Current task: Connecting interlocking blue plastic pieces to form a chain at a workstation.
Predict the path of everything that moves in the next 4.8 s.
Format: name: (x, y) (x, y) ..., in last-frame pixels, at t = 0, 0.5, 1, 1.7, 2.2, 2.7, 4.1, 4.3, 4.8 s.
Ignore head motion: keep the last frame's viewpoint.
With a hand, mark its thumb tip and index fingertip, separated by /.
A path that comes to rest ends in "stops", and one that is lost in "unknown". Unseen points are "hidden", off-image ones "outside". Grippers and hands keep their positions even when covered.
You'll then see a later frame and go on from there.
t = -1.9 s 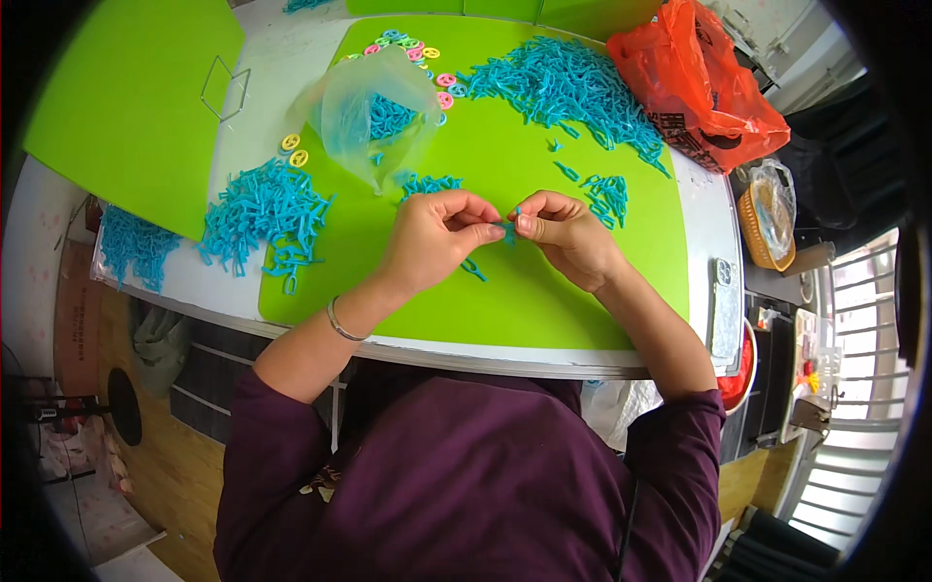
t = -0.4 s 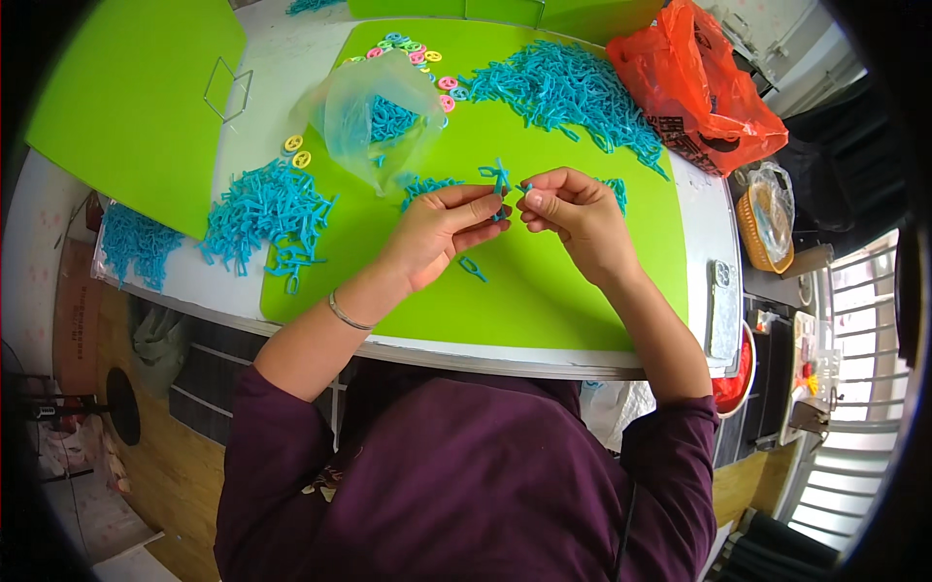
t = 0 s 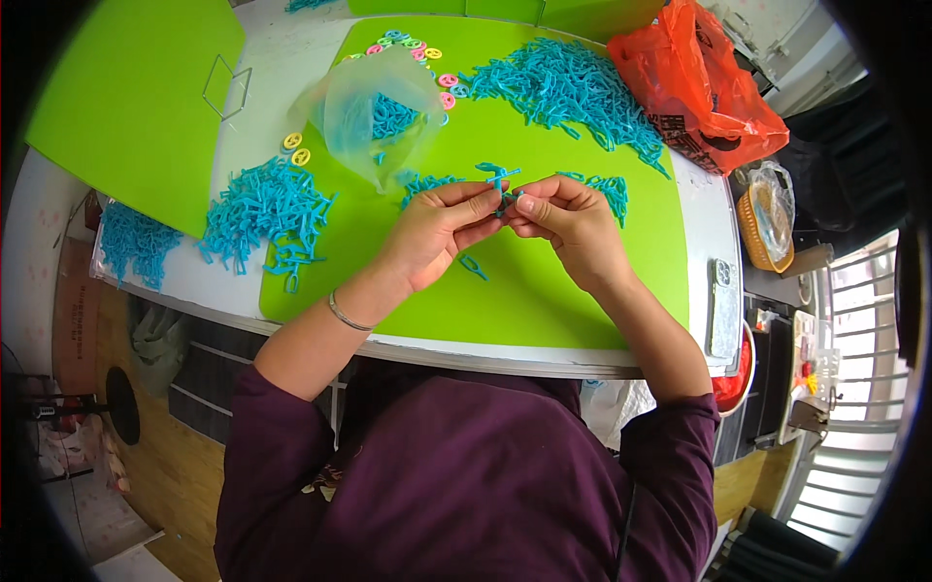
blue plastic link assembly: (499, 179) (502, 191) (444, 171) hidden hidden hidden hidden hidden hidden
blue plastic link assembly: hidden hidden hidden hidden hidden (497, 167) (515, 211) (512, 211) (506, 207)
small blue plastic link: hidden hidden hidden (551, 175) (522, 196) (574, 149) (532, 187) stops
left hand: (485, 195)/(499, 187) (491, 206)/(498, 194) (449, 186)/(447, 169) (414, 189)/(426, 167) (541, 153)/(547, 127) (524, 187)/(525, 178) (508, 187)/(511, 184) (508, 188)/(513, 184) (500, 183)/(512, 176)
right hand: (527, 197)/(521, 197) (516, 209)/(514, 213) (549, 183)/(538, 177) (561, 186)/(563, 175) (535, 202)/(535, 191) (575, 159)/(576, 146) (548, 200)/(547, 186) stops

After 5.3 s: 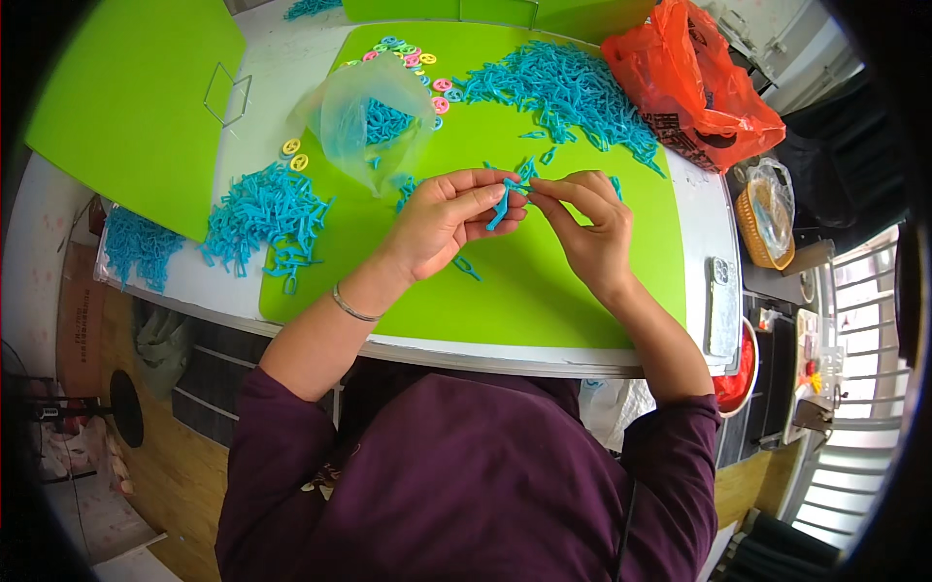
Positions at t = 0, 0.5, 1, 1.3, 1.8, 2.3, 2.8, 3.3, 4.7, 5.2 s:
blue plastic link assembly: (501, 208) (500, 218) (498, 229) (520, 226) (454, 136) (510, 219) (511, 219) (513, 217) (462, 136) (478, 154)
small blue plastic pin: hidden hidden hidden hidden (466, 228) (533, 175) (537, 198) (521, 204) hidden hidden
left hand: (493, 187)/(513, 180) (500, 199)/(517, 192) (503, 223)/(516, 211) (499, 206)/(510, 193) (416, 136)/(422, 121) (490, 204)/(495, 194) (500, 217)/(503, 208) (501, 216)/(499, 209) (455, 154)/(465, 154) (468, 166)/(478, 165)
right hand: (543, 202)/(541, 185) (534, 207)/(535, 204) (531, 214)/(527, 215) (529, 202)/(519, 199) (491, 235)/(474, 216) (537, 190)/(532, 181) (542, 195)/(532, 187) (530, 205)/(523, 202) (562, 142)/(566, 134) (570, 146)/(573, 139)

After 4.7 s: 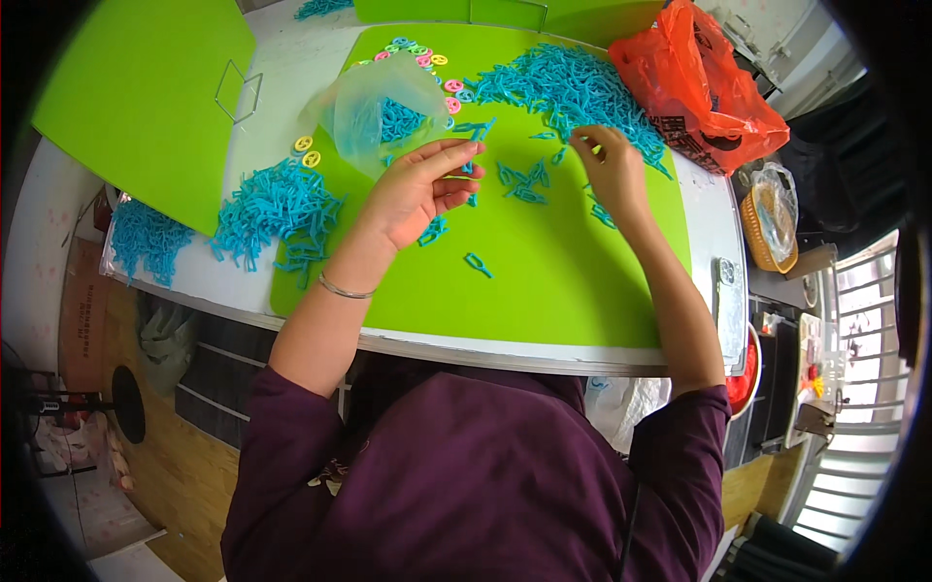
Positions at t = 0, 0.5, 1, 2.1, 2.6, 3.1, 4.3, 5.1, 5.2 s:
blue plastic link assembly: (475, 135) (490, 154) (495, 161) (515, 182) (513, 174) (508, 167) (522, 195) (436, 169) (425, 172)
left hand: (468, 153)/(478, 153) (481, 165)/(490, 164) (487, 171)/(496, 170) (502, 188)/(515, 178) (496, 183)/(513, 176) (495, 180)/(510, 174) (506, 200)/(511, 188) (471, 196)/(475, 182) (452, 195)/(454, 178)
right hand: (571, 143)/(575, 136) (578, 148)/(581, 141) (581, 150)/(578, 139) (530, 188)/(525, 182) (534, 191)/(524, 189) (535, 192)/(528, 193) (532, 207)/(525, 206) (579, 155)/(577, 147) (580, 153)/(580, 147)

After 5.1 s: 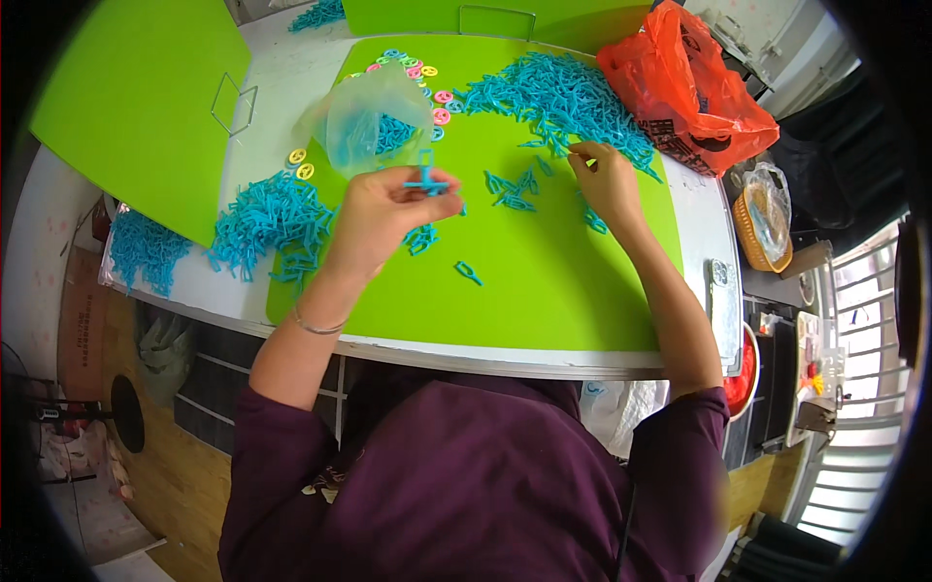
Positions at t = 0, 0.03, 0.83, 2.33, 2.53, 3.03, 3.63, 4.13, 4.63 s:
blue plastic link assembly: hidden hidden (501, 197) (504, 208) (485, 187) (402, 159) (479, 194) stops
left hand: (460, 205)/(464, 190) (441, 204)/(443, 187) (497, 194)/(500, 193) (503, 225)/(519, 224) (488, 197)/(497, 202) (429, 151)/(423, 151) (472, 187)/(487, 197) (479, 205)/(490, 199) (489, 212)/(490, 204)
right hand: (570, 161)/(568, 154) (570, 160)/(570, 153) (512, 197)/(510, 202) (527, 215)/(522, 200) (516, 206)/(516, 197) (472, 211)/(471, 194) (513, 202)/(509, 192) (512, 202)/(506, 195) (503, 213)/(500, 209)

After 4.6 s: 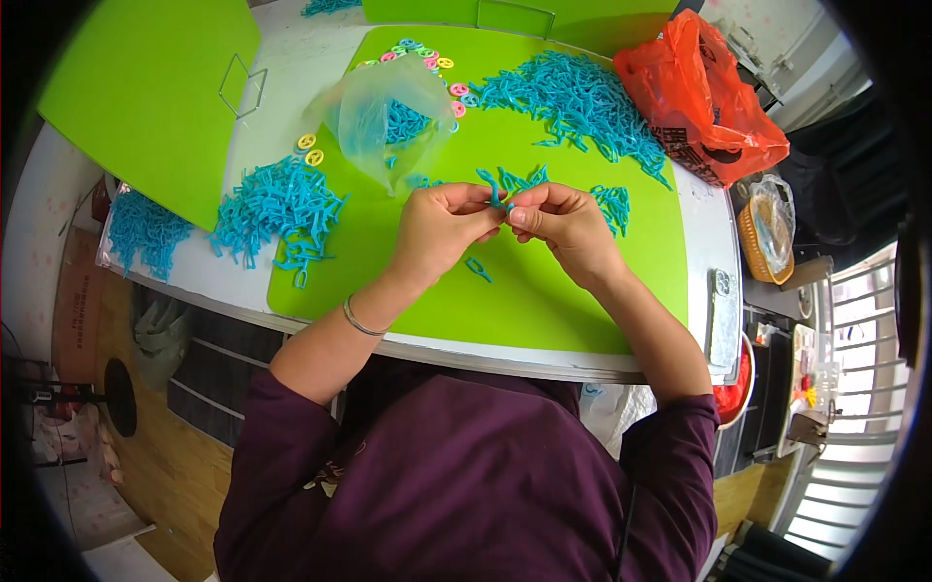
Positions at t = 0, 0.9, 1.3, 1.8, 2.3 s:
left hand: (502, 210)/(503, 201) (495, 213)/(489, 208) (500, 217)/(501, 201) (496, 211)/(484, 157) (485, 178)/(496, 154)
right hand: (517, 211)/(513, 207) (512, 219)/(511, 217) (508, 220)/(506, 209) (508, 228)/(512, 194) (508, 228)/(496, 214)

